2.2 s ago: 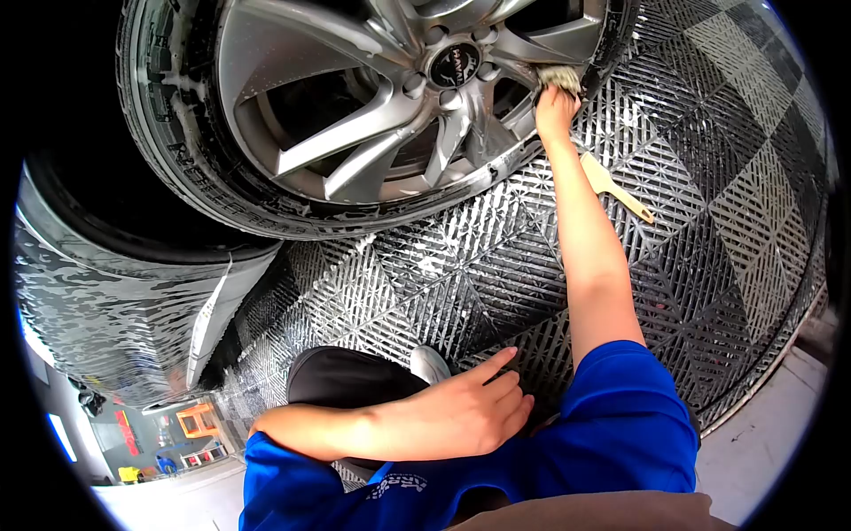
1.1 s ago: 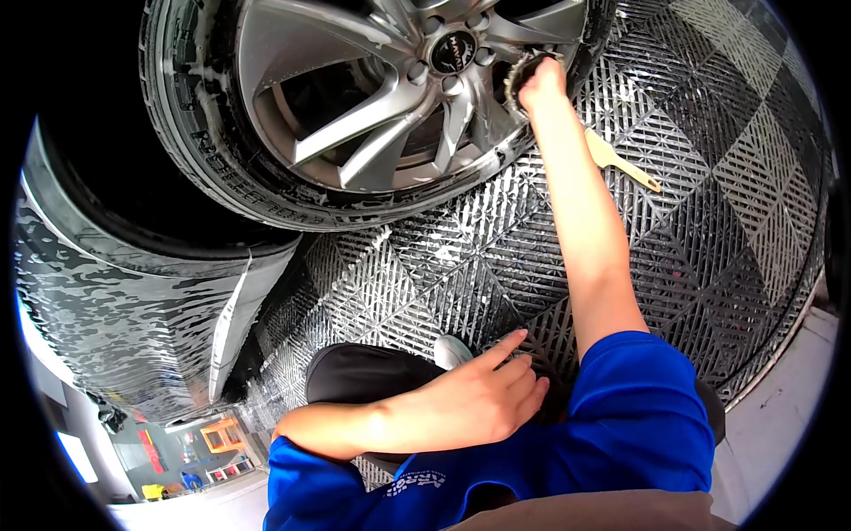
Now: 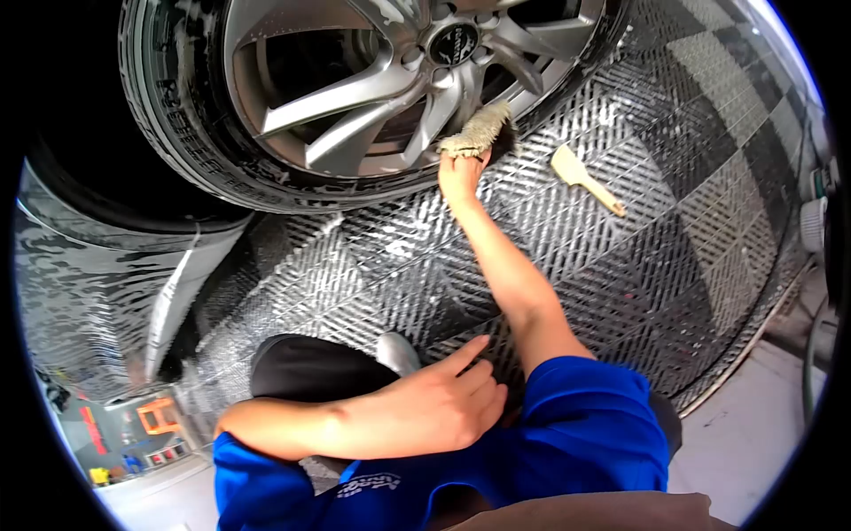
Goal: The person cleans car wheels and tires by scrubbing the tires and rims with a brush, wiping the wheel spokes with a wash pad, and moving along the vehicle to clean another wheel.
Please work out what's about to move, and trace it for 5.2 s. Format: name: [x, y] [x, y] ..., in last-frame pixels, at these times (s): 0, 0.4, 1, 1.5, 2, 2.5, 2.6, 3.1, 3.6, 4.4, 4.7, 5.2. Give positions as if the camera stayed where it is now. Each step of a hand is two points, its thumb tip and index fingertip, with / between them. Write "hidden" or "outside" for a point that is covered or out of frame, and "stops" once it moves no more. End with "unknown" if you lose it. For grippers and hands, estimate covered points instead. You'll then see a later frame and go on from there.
fluffy beige and black wash pad: [481, 133] [459, 127] [438, 155] [434, 159] [453, 108] [378, 167] [393, 148] [399, 129] [339, 145] [369, 127] [344, 156] [325, 150]
left hand: [465, 413]/[494, 389] [467, 418]/[492, 392] [464, 428]/[482, 403] [470, 426]/[487, 400] [460, 431]/[484, 403] [464, 434]/[489, 404] [465, 432]/[488, 403] [462, 441]/[488, 414] [449, 442]/[462, 417] [460, 438]/[484, 409] [455, 446]/[479, 416] [454, 443]/[480, 417]
right hand: [442, 148]/[449, 132] [415, 150]/[418, 137] [429, 147]/[419, 142] [411, 180]/[414, 183] [425, 140]/[432, 128] [367, 188]/[372, 191] [386, 177]/[395, 183] [374, 132]/[378, 126] [306, 176]/[310, 152] [367, 147]/[339, 134] [334, 185]/[325, 180] [308, 159]/[309, 133]

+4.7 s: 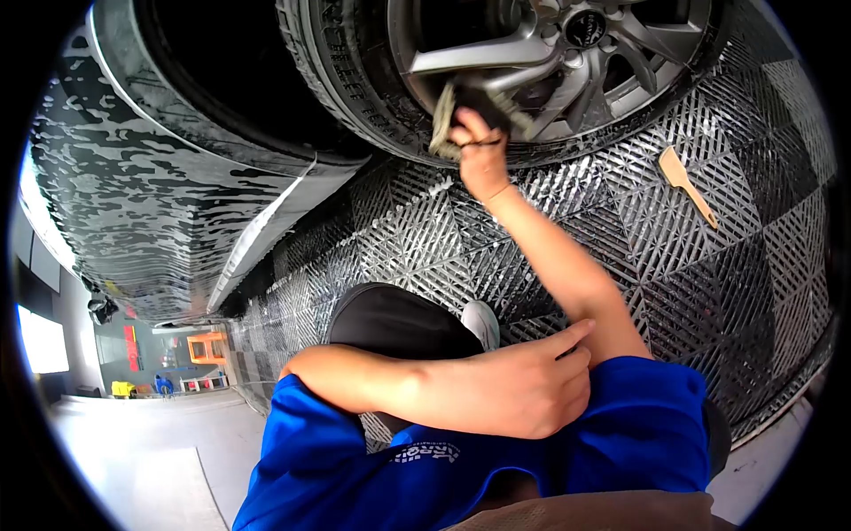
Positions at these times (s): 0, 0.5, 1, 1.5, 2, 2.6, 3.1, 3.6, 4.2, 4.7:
fluffy beige and black wash pad: [476, 114] [470, 100] [470, 61] [475, 51] [588, 67] [686, 172] [686, 136] [352, 303] [156, 340] [157, 309]
cream-handled tire brush: [686, 185] [686, 185] [686, 185] [686, 185] [686, 185] [683, 165] [785, 208] [236, 215] [124, 332] [135, 305]
left hand: [547, 403]/[578, 376] [547, 400]/[579, 376] [545, 401]/[575, 377] [576, 394]/[603, 375] [581, 401]/[610, 377] [560, 381]/[580, 351] [520, 488]/[540, 479] unknown
right hand: [463, 139]/[455, 133] [451, 105]/[458, 79] [459, 81]/[450, 57] [473, 69]/[457, 58] [616, 78]/[616, 61] [684, 183]/[692, 173] [749, 113]/[727, 110] [218, 257]/[281, 217] [127, 347]/[134, 343] [137, 317]/[143, 314]

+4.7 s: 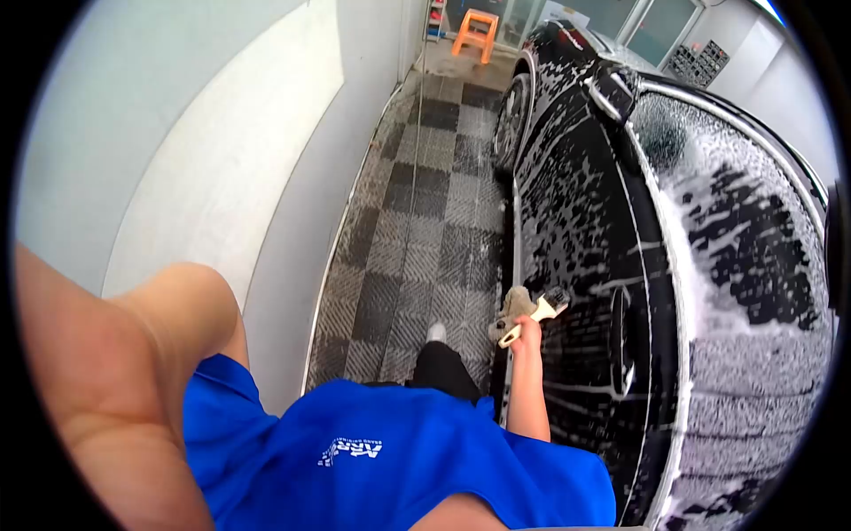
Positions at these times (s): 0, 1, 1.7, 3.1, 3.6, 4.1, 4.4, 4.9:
fluffy beige and black wash pad: [513, 309] [503, 223] [452, 215] [459, 150] stops
cream-handled tire brush: [533, 317] [502, 149] [491, 145] [508, 65] [513, 74] [497, 159] [488, 156] [486, 128]
right hand: [515, 318]/[517, 311] [493, 163]/[500, 163] [484, 151]/[478, 161] [508, 80]/[513, 75] [512, 86]/[517, 86] [495, 169]/[499, 173] [488, 166]/[490, 167] [485, 137]/[487, 136]

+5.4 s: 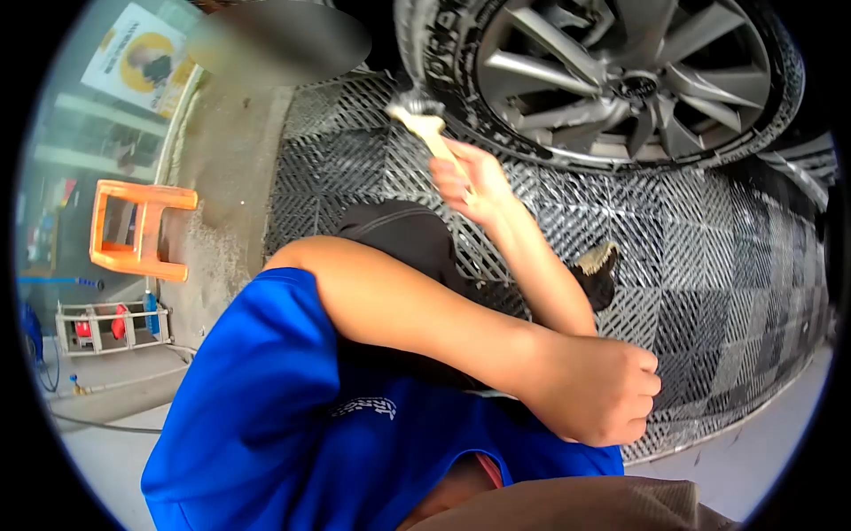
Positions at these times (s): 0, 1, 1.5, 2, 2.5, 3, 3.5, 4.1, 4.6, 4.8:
cream-handled tire brush: [429, 133] outside hidden [780, 135] outside [680, 172] [608, 185] [563, 172] [588, 180] [491, 167]
left hand: [610, 434]/[610, 415] [586, 456]/[617, 431] [603, 440]/[634, 432] [605, 435]/[622, 428] [608, 435]/[632, 422] [643, 384]/[649, 390] [628, 390]/[639, 392] [645, 405]/[647, 394] [639, 410]/[637, 392] [638, 406]/[637, 389]
right hand: [445, 143]/[422, 138] [641, 22]/outside [742, 52]/[750, 9] [762, 143]/[774, 142] [636, 51]/[659, 20] [677, 169]/[684, 171] [613, 183]/[620, 184] [558, 173]/[575, 174] [579, 180]/[589, 177] [487, 178]/[509, 172]

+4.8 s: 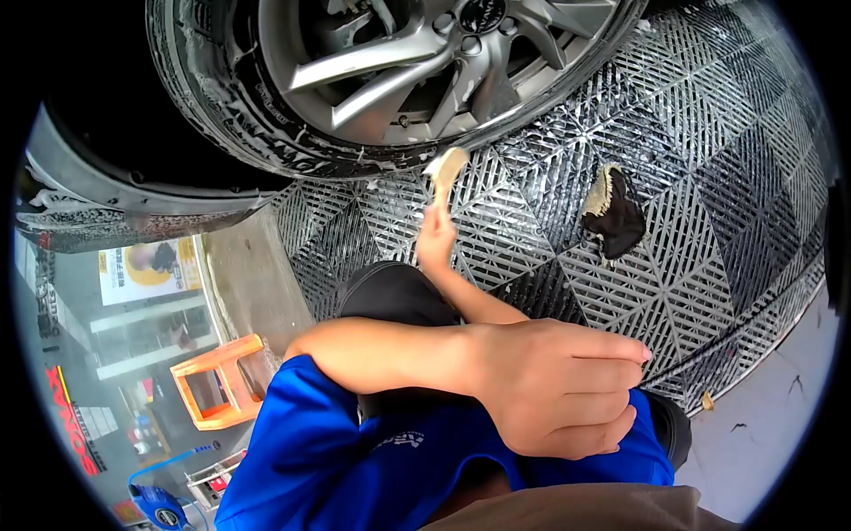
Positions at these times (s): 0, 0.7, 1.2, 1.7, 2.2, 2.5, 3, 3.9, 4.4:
fluffy beige and black wash pad: [613, 211] [613, 211] [613, 211] [613, 211] [613, 211] [613, 211] [614, 213] [616, 217] outside
cream-handled tire brush: [444, 181] [390, 187] [235, 253] hidden [406, 204] [373, 218] [410, 183] [549, 237] [549, 237]
left hand: [614, 431]/[617, 402] [598, 446]/[600, 430] [577, 478]/[582, 453] [554, 497]/[569, 473] [571, 480]/[572, 462] [565, 481]/[564, 461] [593, 470]/[594, 453] [621, 464]/[632, 449] [607, 443]/[631, 428]
right hand: [441, 198]/[456, 177] [433, 201]/[426, 182] [370, 200]/[359, 178] outside [488, 170]/[454, 180] [464, 164]/[438, 174] [492, 157]/[463, 162] [595, 181]/[606, 179] outside

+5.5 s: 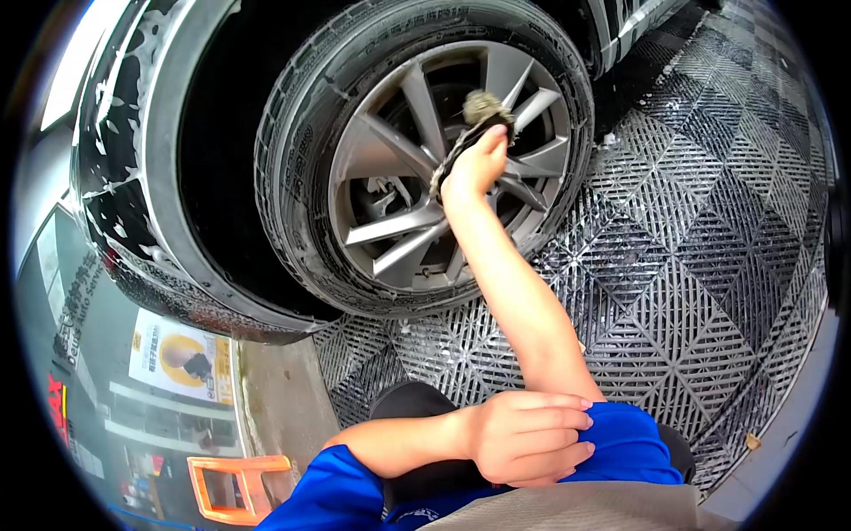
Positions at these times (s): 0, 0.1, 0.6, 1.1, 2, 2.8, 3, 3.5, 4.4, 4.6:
fluffy beige and black wash pad: [476, 130] [481, 102] [445, 82] [428, 96] [408, 130] [367, 147] [379, 150] [417, 180] [449, 214] [356, 221]
left hand: [570, 455]/[583, 439] [562, 460]/[576, 442] [561, 470]/[580, 450] [557, 468]/[571, 452] [562, 456]/[574, 440] [568, 470]/[584, 452] [572, 466]/[588, 448] [564, 469]/[579, 446] [544, 501]/[558, 475] [540, 511]/[548, 496]
right hand: [501, 124]/[488, 114] [520, 95]/[499, 81] [446, 62]/[441, 56] [423, 103]/[432, 88] [402, 148]/[422, 111] [374, 133]/[381, 125] [368, 130]/[378, 121] [429, 198]/[415, 191] [434, 207]/[446, 193] [351, 188]/[349, 194]

